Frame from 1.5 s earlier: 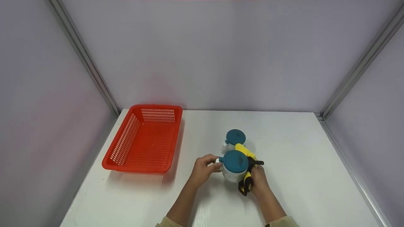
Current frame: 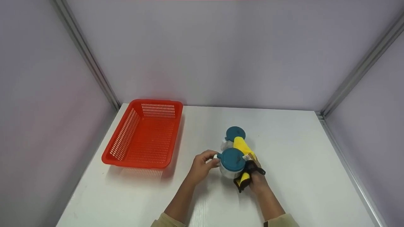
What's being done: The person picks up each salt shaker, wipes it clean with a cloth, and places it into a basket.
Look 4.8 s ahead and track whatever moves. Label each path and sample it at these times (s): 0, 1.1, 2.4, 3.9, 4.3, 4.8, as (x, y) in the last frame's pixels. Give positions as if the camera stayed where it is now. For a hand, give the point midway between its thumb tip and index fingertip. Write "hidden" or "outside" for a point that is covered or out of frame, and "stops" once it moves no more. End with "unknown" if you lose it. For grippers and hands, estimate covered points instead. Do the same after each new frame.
clear salt shaker with teal lid: (232, 163) (229, 160) (231, 158) (227, 153) stops
yellow and black cloth: (248, 162) (241, 153) (247, 159) (245, 160) stops
right hand: (247, 155) (238, 149) (246, 152) (245, 153) (248, 153) (242, 154)

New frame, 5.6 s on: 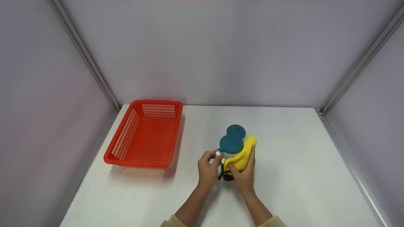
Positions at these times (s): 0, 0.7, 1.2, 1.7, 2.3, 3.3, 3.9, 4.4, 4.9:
clear salt shaker with teal lid: (231, 148) (234, 147) (230, 146) (228, 144) (232, 150) (232, 159) (233, 162) (233, 166) (235, 168)
yellow and black cloth: (241, 158) (243, 157) (239, 158) (240, 160) (243, 163) (247, 167) (249, 162) (246, 154) (243, 152)

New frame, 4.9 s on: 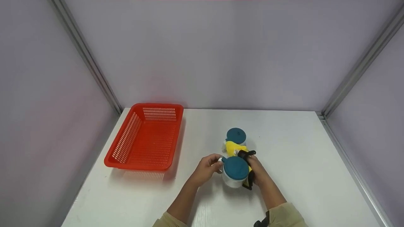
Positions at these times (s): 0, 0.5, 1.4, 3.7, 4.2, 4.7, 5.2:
clear salt shaker with teal lid: (235, 172) (237, 174) (237, 174) (235, 172) (231, 161) (227, 156) (228, 156)
left hand: (224, 162) (227, 163) (227, 161) (226, 159) (219, 152) (214, 150) (214, 150)
right hand: (242, 154) (241, 155) (237, 148) (238, 156) (243, 147) (242, 152) (242, 152)

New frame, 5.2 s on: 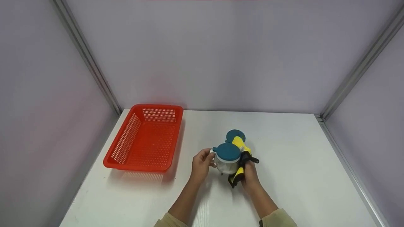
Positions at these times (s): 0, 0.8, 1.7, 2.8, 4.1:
right hand: (241, 154) (244, 158) (247, 159) (241, 156) (238, 160)

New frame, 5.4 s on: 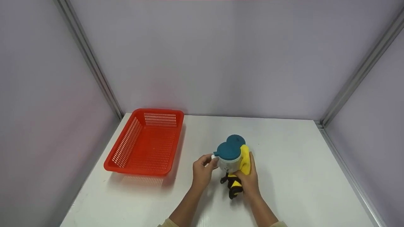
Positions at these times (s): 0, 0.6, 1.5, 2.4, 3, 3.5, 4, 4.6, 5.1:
clear salt shaker with teal lid: (229, 156) (230, 156) (235, 160) (234, 160) (235, 161) (236, 161) (236, 161) (235, 162) (233, 160)
yellow and black cloth: (242, 170) (239, 173) (234, 183) (243, 176) (241, 178) (236, 184) (237, 185) (245, 177) (247, 171)
left hand: (216, 157) (218, 158) (225, 160) (224, 164) stops
right hand: (241, 160) (243, 158) (243, 163) (249, 160) (246, 163) (243, 164) (244, 165) (251, 160) (254, 156)

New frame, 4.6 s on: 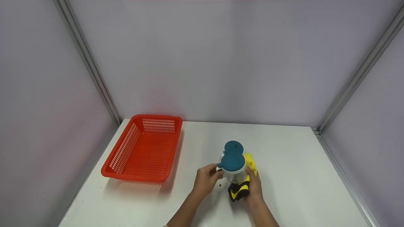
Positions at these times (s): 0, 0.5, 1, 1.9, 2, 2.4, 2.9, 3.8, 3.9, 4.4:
clear salt shaker with teal lid: (233, 168) (231, 166) (231, 166) (230, 166) (229, 165) (227, 164) (228, 164) (220, 159) stops
yellow and black cloth: (243, 183) (245, 177) (242, 180) (241, 179) (241, 179) (239, 177) (236, 180) (230, 179) (229, 178) (224, 178)
left hand: (222, 170) (221, 169) (221, 170) (219, 169) (219, 169) (217, 168) (217, 167) (212, 166) stops
right hand: (249, 167) (252, 162) (248, 163) (247, 162) (247, 162) (244, 163) (245, 165) (227, 174) (226, 175) (221, 179)

